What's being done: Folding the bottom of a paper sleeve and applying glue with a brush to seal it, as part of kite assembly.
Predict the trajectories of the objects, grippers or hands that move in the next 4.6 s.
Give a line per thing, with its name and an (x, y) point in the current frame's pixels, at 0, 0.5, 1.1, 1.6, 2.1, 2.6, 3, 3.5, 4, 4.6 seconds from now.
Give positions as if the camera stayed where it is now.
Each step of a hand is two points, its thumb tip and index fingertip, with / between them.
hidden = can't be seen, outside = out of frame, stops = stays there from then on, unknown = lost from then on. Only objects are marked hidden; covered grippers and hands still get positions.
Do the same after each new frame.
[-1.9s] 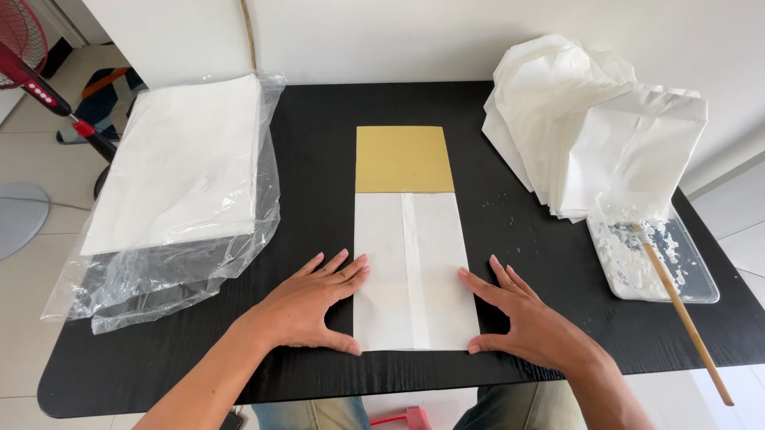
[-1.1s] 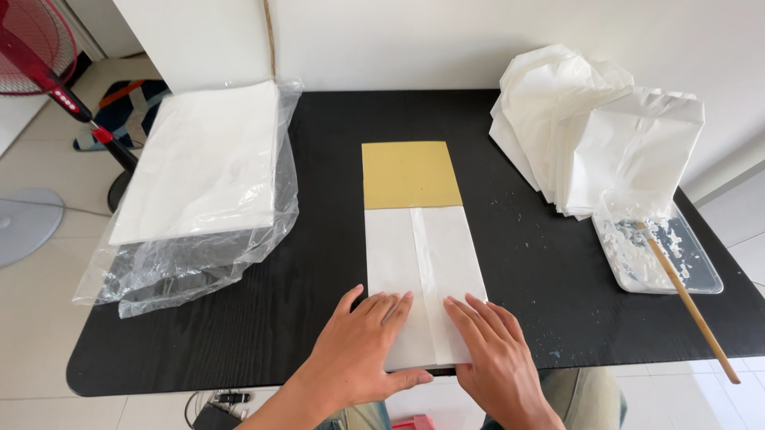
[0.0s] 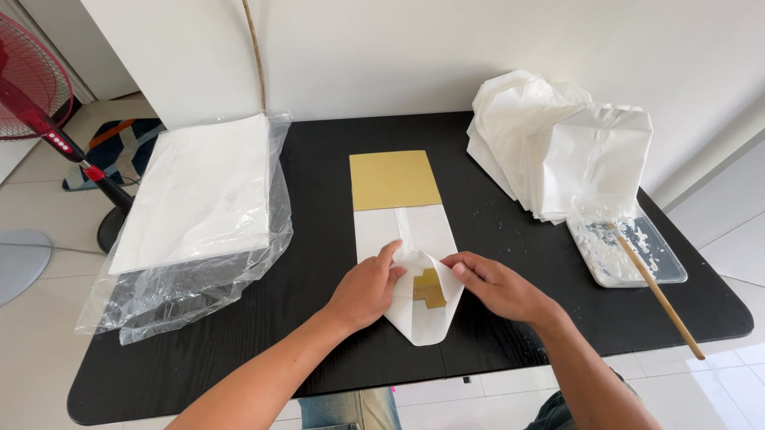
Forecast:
white paper sleeve with yellow cardboard insert: (404, 241) (410, 226) (409, 220) stops
left hand: (401, 268)/(397, 245) (403, 238)/(385, 212) (402, 282)/(389, 243) (415, 289)/(402, 243) (404, 304)/(406, 250) (419, 316)/(409, 243) (417, 292)/(410, 252) (420, 281)/(413, 249) (409, 268)/(410, 236) (417, 305)/(410, 253)
right hand: (449, 265)/(437, 267) (426, 246)/(431, 237) (431, 239)/(433, 246) (430, 244)/(439, 239) (431, 244)/(440, 253) (432, 248)/(439, 254) (422, 252)/(427, 234) (424, 257)/(416, 234) (418, 256)/(413, 235) (416, 256)/(410, 229)

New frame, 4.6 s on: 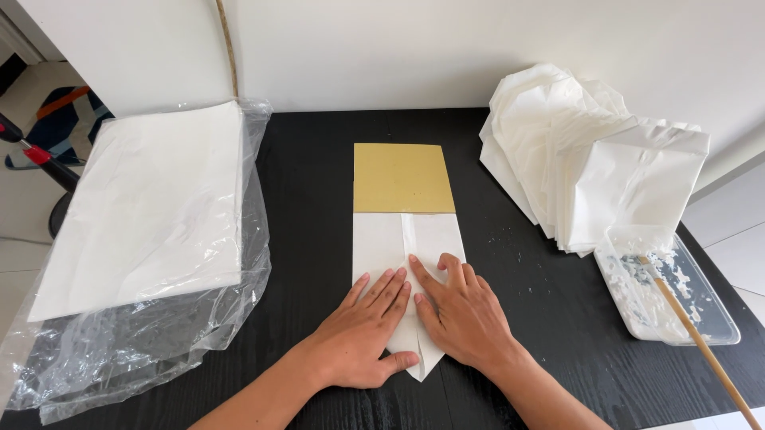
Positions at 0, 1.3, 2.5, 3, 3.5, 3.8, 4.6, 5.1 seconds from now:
white paper sleeve with yellow cardboard insert: (408, 250) (408, 256) (391, 240) (392, 236) stops
left hand: (420, 355)/(412, 286) (423, 366)/(416, 298) (384, 272)/(379, 267) (384, 269)/(385, 266) (385, 265)/(385, 263) (391, 256)/(390, 259) (400, 258)/(399, 254) (399, 259)/(402, 258)
right hand: (420, 295)/(413, 259) (407, 379)/(436, 306) (418, 278)/(423, 271) (428, 277)/(424, 270) (419, 271)/(422, 267) (416, 273)/(424, 270) (421, 272)/(422, 264) (414, 271)/(411, 263)

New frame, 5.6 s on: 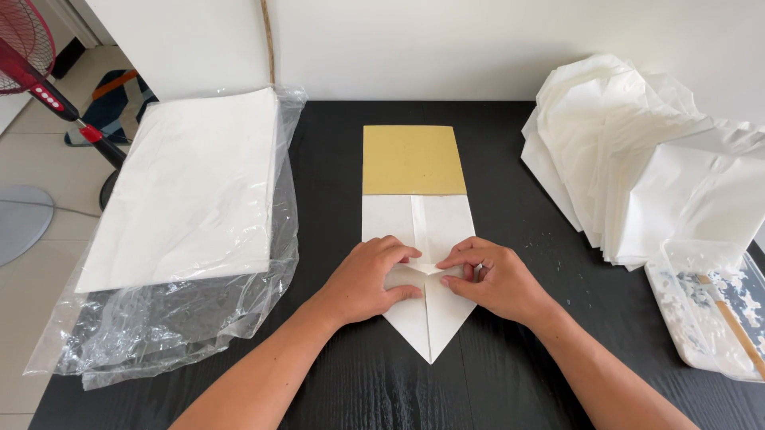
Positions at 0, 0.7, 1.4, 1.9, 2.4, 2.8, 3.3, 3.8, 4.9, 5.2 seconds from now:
long wooden glue brush: (738, 332) (738, 332) (738, 332) (738, 332) (738, 332) (738, 332) (738, 332) outside outside outside
left hand: (422, 293)/(418, 257) (405, 274)/(414, 245) (395, 272)/(405, 271) (413, 281)/(412, 269) (417, 309)/(434, 283) (415, 311)/(434, 282) (420, 337)/(420, 281) (405, 302)/(422, 260) (405, 280)/(408, 270) (413, 284)/(422, 257)
right hand: (449, 283)/(441, 268) (439, 280)/(440, 261) (454, 277)/(445, 270) (435, 293)/(448, 281) (435, 297)/(449, 278) (434, 296)/(446, 275) outside outside outside outside

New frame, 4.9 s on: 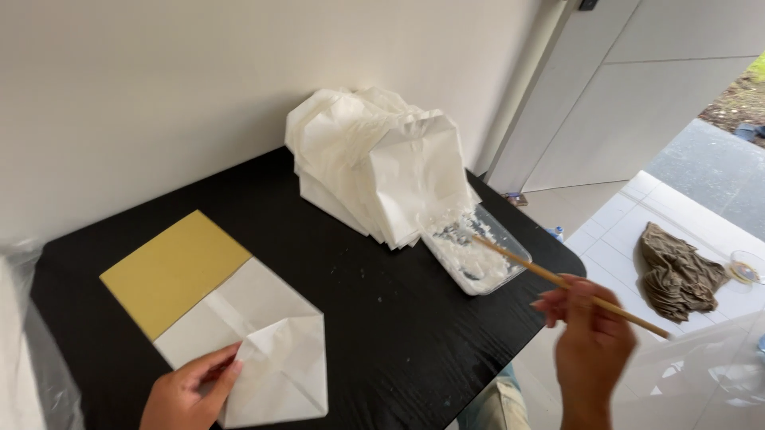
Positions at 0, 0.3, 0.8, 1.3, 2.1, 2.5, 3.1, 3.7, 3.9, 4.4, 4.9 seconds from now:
long wooden glue brush: (564, 284) (483, 306) (340, 228) (344, 234) (356, 240) (353, 245) (352, 247) (362, 244) (360, 244) (354, 248) (347, 248)
left hand: (237, 366)/(242, 352) (241, 367)/(244, 334) (267, 351)/(257, 330) (258, 348)/(260, 335) (267, 357)/(261, 335) stops
right hand: (580, 282)/(565, 284) (553, 291)/(520, 297) (353, 183)/(344, 215) (360, 198)/(354, 226) (372, 209)/(368, 232) (367, 216)/(362, 237) (368, 217)/(361, 238) (374, 213)/(371, 239) (376, 213)/(371, 236) (367, 219)/(362, 242) (361, 220)/(356, 241)

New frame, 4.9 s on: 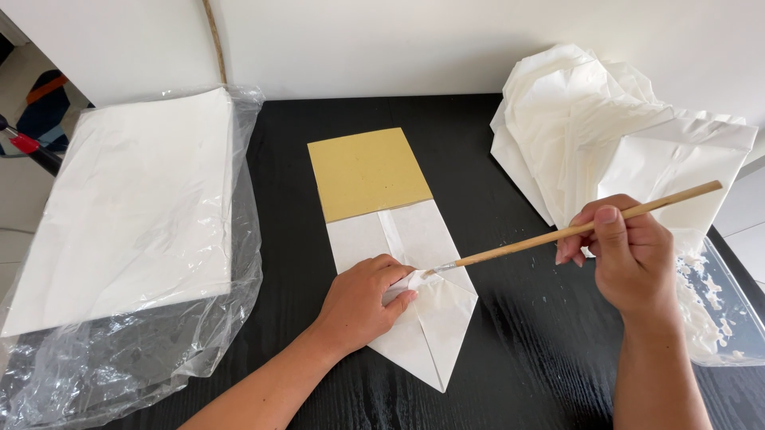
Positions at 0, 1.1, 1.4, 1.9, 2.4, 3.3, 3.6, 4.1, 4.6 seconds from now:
long wooden glue brush: (573, 231) (565, 227) (575, 231) (577, 228) (559, 229) (582, 225) (576, 233) (577, 231) (597, 233)
left hand: (415, 293)/(412, 272) (416, 295)/(410, 276) (416, 295)/(410, 274) (421, 301)/(411, 272) (422, 301)/(409, 269) (422, 301)/(408, 271) (423, 302)/(410, 270) (421, 300)/(408, 274) (414, 312)/(409, 272)
right hand: (603, 208)/(576, 227) (611, 206)/(579, 221) (610, 205)/(584, 227) (622, 204)/(590, 224) (600, 209)/(571, 224) (624, 204)/(599, 221) (613, 205)/(590, 226) (615, 203)/(590, 230) (644, 207)/(616, 229)

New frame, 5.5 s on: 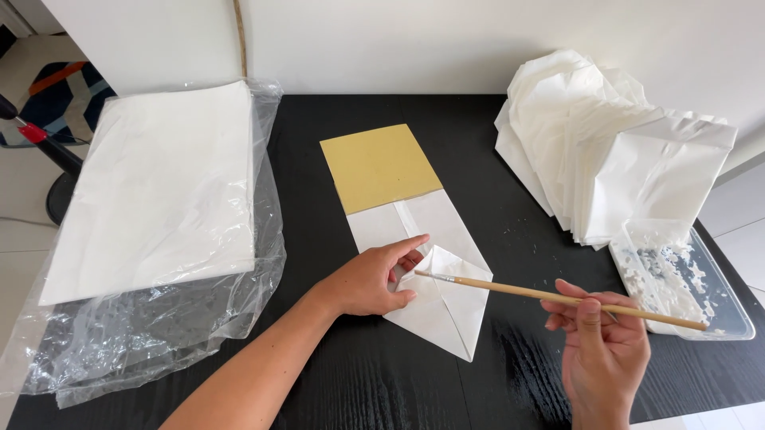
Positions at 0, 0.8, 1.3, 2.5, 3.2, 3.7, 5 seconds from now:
long wooden glue brush: (559, 299) (565, 335) (582, 347) (486, 368) (485, 366) (701, 395) outside
left hand: (415, 298)/(428, 237) (418, 302)/(426, 236) (418, 303)/(425, 235) (416, 253)/(427, 241) (417, 251)/(426, 242) (416, 254)/(426, 248) (402, 257)/(416, 254)
right hand: (590, 299)/(584, 299) (583, 333)/(586, 338) (601, 345)/(604, 349) (482, 403)/(495, 386) (488, 407)/(497, 385) outside outside

